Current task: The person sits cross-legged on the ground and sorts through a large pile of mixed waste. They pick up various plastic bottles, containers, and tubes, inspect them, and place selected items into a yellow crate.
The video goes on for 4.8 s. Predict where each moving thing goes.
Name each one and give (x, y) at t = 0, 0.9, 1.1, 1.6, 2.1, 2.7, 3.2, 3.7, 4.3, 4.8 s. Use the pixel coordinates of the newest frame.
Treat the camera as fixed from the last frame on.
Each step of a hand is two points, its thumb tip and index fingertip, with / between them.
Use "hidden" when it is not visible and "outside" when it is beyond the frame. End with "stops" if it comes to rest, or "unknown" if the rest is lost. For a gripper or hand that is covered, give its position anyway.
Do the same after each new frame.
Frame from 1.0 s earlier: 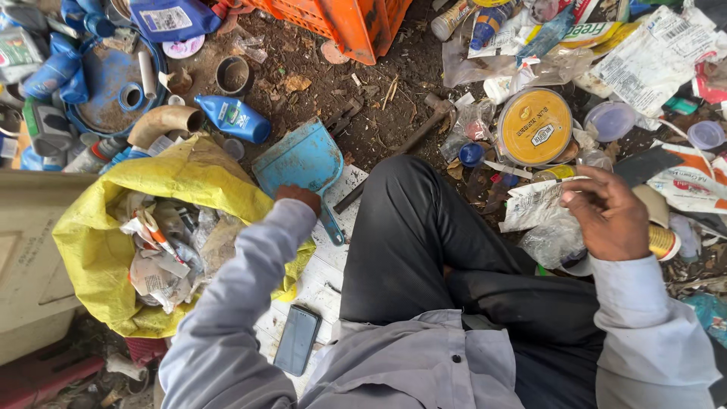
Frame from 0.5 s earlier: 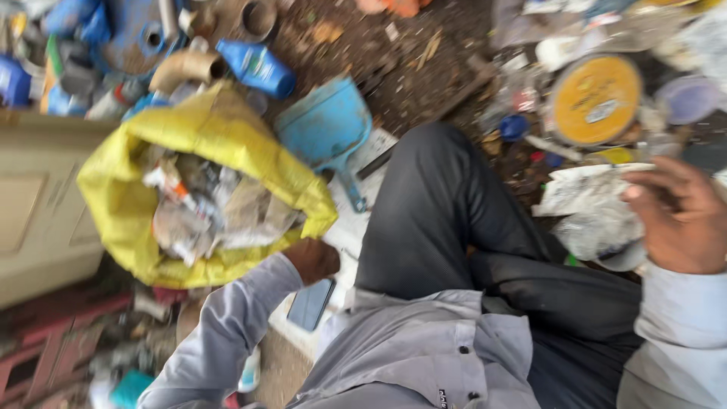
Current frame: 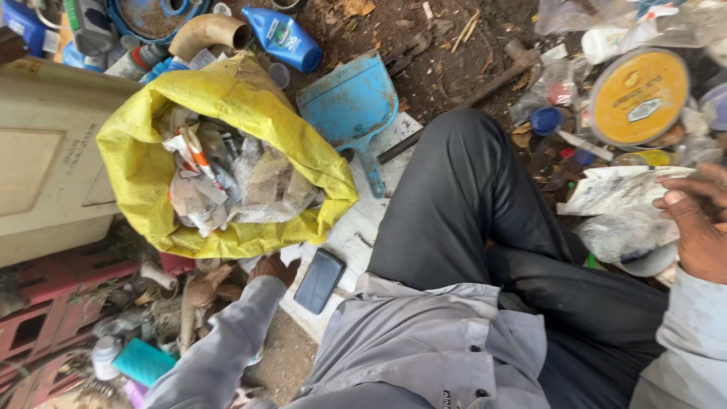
round orange-labelled lid: (640, 97) (718, 188) outside outside outside outside outside outside outside outside
round clear plastic tub: hidden (693, 138) (693, 138) (685, 134) outside hidden hidden hidden hidden hidden
small clear plastic container: hidden hidden hidden hidden hidden hidden hidden (656, 77) (631, 145) hidden
left hand: (298, 261)/(283, 263) (655, 186)/(683, 186) (632, 106)/(651, 87) (615, 150)/(641, 131) (716, 92)/(708, 85) outside/(307, 15) (707, 62)/(718, 42) (657, 95)/(677, 61) (644, 128)/(655, 114) (375, 202)/(361, 173)
right hand: (667, 198)/(694, 177) (703, 212)/outside outside outside outside outside outside outside (698, 172)/outside outside

